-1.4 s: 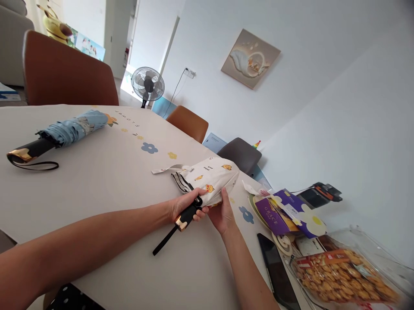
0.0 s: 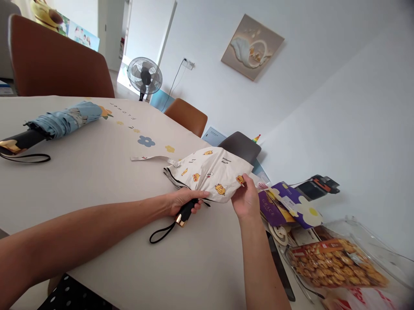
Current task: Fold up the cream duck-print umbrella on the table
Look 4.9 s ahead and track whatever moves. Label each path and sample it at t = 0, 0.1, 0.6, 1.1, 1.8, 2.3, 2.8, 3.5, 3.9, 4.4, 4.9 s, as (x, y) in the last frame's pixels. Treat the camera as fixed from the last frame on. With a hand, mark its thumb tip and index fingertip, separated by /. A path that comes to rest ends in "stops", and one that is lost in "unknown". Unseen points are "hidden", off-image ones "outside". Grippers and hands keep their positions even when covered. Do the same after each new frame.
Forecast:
cream duck-print umbrella: (207, 177) (208, 177) (210, 177) (207, 182) (206, 188) (214, 194) (214, 200) (207, 185) (195, 171) (213, 182) (211, 181)
left hand: (210, 193)/(202, 197) (211, 194)/(202, 198) (211, 190)/(205, 199) (209, 192)/(204, 204) (214, 203)/(206, 212) (213, 215)/(206, 216) (212, 225)/(204, 223) (210, 199)/(205, 204) (206, 185)/(200, 195) (214, 203)/(211, 211) (213, 200)/(205, 203)
right hand: (242, 174)/(240, 172) (246, 174)/(242, 172) (251, 171)/(242, 165) (233, 176)/(218, 175) (216, 183)/(208, 176) (240, 176)/(237, 168) (216, 179)/(211, 182) (244, 168)/(235, 172) (214, 183)/(201, 195) (210, 189)/(208, 191) (213, 190)/(206, 194)

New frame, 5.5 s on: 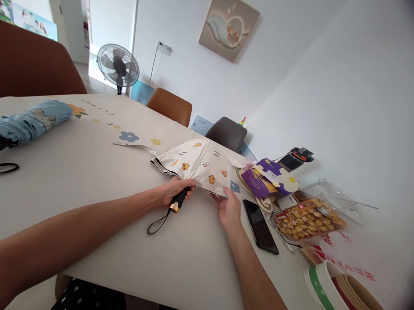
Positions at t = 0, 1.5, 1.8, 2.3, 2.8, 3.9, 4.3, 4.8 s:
cream duck-print umbrella: (196, 169) (205, 180) (204, 182) (199, 182) (198, 170) stops
left hand: (199, 183)/(192, 187) (206, 195)/(201, 200) (206, 199)/(199, 204) (205, 192)/(200, 200) (197, 179)/(193, 185) (200, 186)/(194, 191) (199, 185)/(194, 189) (198, 183)/(195, 186)

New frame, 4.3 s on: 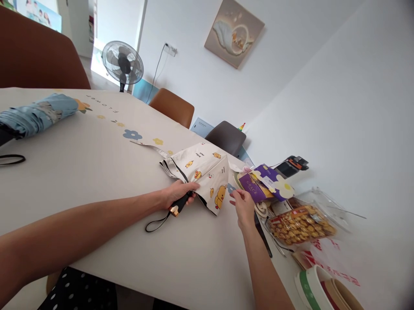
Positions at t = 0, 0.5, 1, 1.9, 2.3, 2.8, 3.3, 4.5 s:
cream duck-print umbrella: (199, 175) (199, 175) (203, 171) (195, 177) (195, 176) (197, 170) (199, 172) (193, 168)
left hand: (201, 186)/(195, 190) (200, 185)/(196, 187) (200, 185)/(194, 189) (202, 175)/(199, 193) (203, 180)/(198, 192) (194, 171)/(192, 185) stops
right hand: (232, 191)/(234, 191) (227, 192)/(227, 194) (250, 163)/(245, 162) (197, 151)/(201, 160) (204, 146)/(211, 139) (225, 177)/(219, 178) (223, 180)/(221, 179) (208, 145)/(206, 154)

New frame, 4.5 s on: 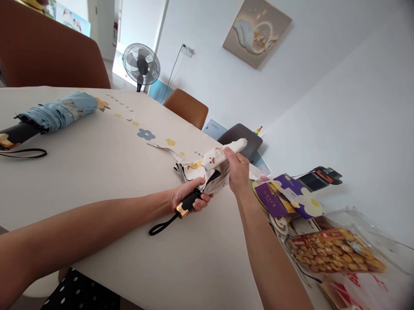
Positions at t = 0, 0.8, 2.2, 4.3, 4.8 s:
cream duck-print umbrella: (207, 174) (206, 182) (212, 185) (206, 181) (213, 181)
left hand: (207, 178)/(210, 192) (216, 185)/(209, 200) (214, 194)/(212, 206) (218, 192)/(210, 200) (215, 193)/(212, 203)

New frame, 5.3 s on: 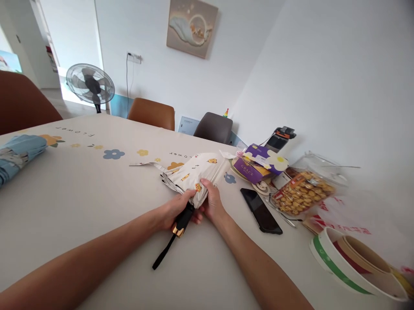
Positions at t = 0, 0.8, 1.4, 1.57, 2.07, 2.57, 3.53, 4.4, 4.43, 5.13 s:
cream duck-print umbrella: (195, 181) (203, 179) (200, 172) (202, 173) (196, 175) (194, 175) (196, 170) (198, 174) (197, 173) (218, 166)
left hand: (197, 189)/(200, 205) (200, 192)/(194, 197) (195, 187)/(189, 191) (195, 186)/(190, 192) (191, 182)/(194, 194) (197, 188)/(191, 196) (186, 178)/(190, 197) (196, 185)/(201, 207) (198, 186)/(202, 209) (174, 177)/(173, 176)

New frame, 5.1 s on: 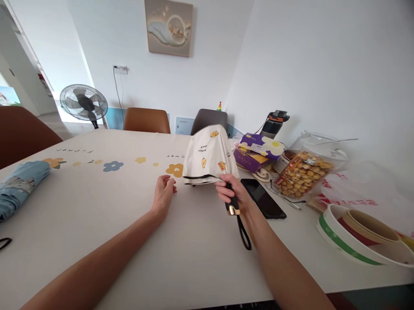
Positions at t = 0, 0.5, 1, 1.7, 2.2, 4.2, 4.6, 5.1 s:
cream duck-print umbrella: (211, 162) (195, 179) (194, 181) (194, 180) (194, 180) (200, 176) (202, 168) (204, 172)
left hand: (172, 179)/(171, 178) (160, 165)/(169, 167) (162, 178)/(159, 173) (169, 159)/(165, 162) (162, 163)/(162, 166) (193, 189)/(193, 185) (202, 178)/(200, 173) (184, 177)/(183, 171)
right hand: (219, 177)/(224, 182) (193, 191)/(195, 194) (195, 189)/(196, 194) (194, 191)/(197, 194) (196, 186)/(197, 191) (201, 179)/(201, 190) (204, 180)/(203, 189) (200, 181)/(203, 187)

